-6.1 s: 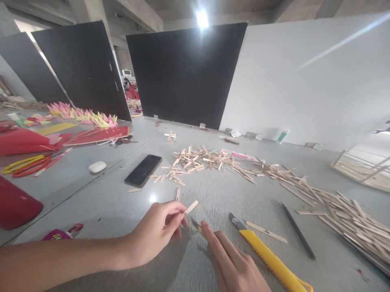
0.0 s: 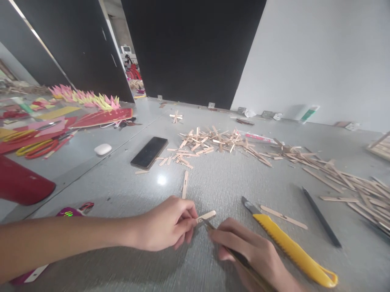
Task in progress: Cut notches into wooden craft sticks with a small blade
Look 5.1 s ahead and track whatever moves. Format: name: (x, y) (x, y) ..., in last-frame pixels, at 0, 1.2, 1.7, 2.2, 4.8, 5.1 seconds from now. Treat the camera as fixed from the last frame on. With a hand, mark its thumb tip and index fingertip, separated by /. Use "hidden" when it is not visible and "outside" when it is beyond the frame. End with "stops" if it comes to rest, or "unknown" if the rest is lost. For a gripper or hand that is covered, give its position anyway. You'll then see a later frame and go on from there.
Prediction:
notched wooden craft stick: (202, 218) (204, 210) (203, 205) (203, 204) (190, 175) (188, 177)
small brass-handled craft knife: (235, 255) (235, 259) (237, 255) (236, 255) (241, 244) (265, 240)
left hand: (198, 219)/(194, 229) (196, 227)/(201, 228) (197, 221)/(201, 220) (196, 222)/(201, 217) (191, 182)/(192, 170) (188, 184)/(190, 175)
right hand: (224, 242)/(212, 248) (224, 248)/(207, 231) (229, 253)/(210, 228) (226, 251)/(208, 228) (239, 257)/(231, 260) (235, 215)/(254, 238)

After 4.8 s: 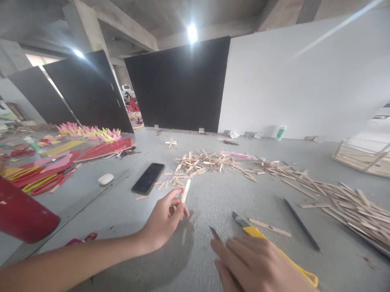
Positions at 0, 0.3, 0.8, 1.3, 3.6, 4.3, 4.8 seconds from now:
notched wooden craft stick: (185, 195) (184, 197) (188, 200) (190, 210) stops
small brass-handled craft knife: (219, 242) (240, 241) (230, 215) (238, 181) stops
plain wooden craft stick: hidden hidden hidden hidden hidden (224, 214) (233, 209)
left hand: (186, 201)/(187, 190) (184, 204)/(185, 196) (188, 208)/(189, 197) (188, 210)/(190, 200) (188, 212)/(189, 200) (188, 214)/(193, 201) (187, 214)/(193, 202)
right hand: (224, 260)/(221, 267) (224, 228)/(239, 246) (221, 215)/(217, 204) (283, 167)/(285, 163) unknown

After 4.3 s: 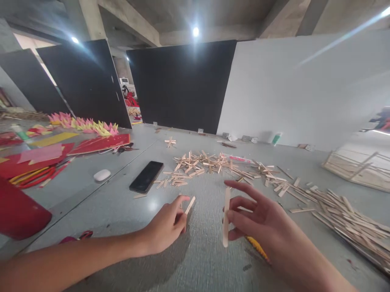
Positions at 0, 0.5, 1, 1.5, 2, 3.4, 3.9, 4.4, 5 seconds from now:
notched wooden craft stick: (188, 208) (189, 207) (189, 208) (195, 226) (199, 223) (198, 231) (196, 249) (199, 244) (198, 240)
small brass-handled craft knife: (236, 184) (236, 184) (236, 184) (236, 184) hidden hidden hidden (215, 249) (208, 247)
plain wooden craft stick: (227, 217) (237, 213) (237, 208) (266, 175) hidden hidden hidden hidden hidden
left hand: (187, 214)/(192, 201) (187, 215)/(193, 202) (188, 214)/(193, 202) (192, 228)/(196, 214) (192, 233)/(197, 221) (180, 234)/(193, 233) (190, 245)/(182, 267) (194, 243)/(188, 255) (195, 245)/(187, 254)
right hand: (226, 209)/(223, 189) (246, 196)/(246, 193) (244, 195)/(249, 201) (257, 174)/(257, 166) (235, 194)/(231, 184) unknown

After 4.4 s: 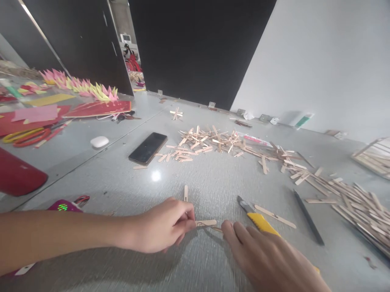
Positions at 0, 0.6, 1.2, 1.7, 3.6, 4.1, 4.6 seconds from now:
notched wooden craft stick: (201, 224) (200, 220) (199, 218) (199, 217) (199, 198) (198, 196) (198, 191)
small brass-handled craft knife: (218, 230) (211, 228) (204, 226) (203, 224) hidden hidden (217, 209)
left hand: (196, 222)/(188, 233) (196, 224)/(187, 232) (201, 231)/(201, 220) (199, 232)/(199, 219) (198, 202)/(192, 226) (198, 200)/(196, 219) (200, 197)/(195, 214)
right hand: (256, 244)/(231, 233) (242, 230)/(229, 233) (236, 240)/(227, 239) (229, 241)/(221, 238) unknown

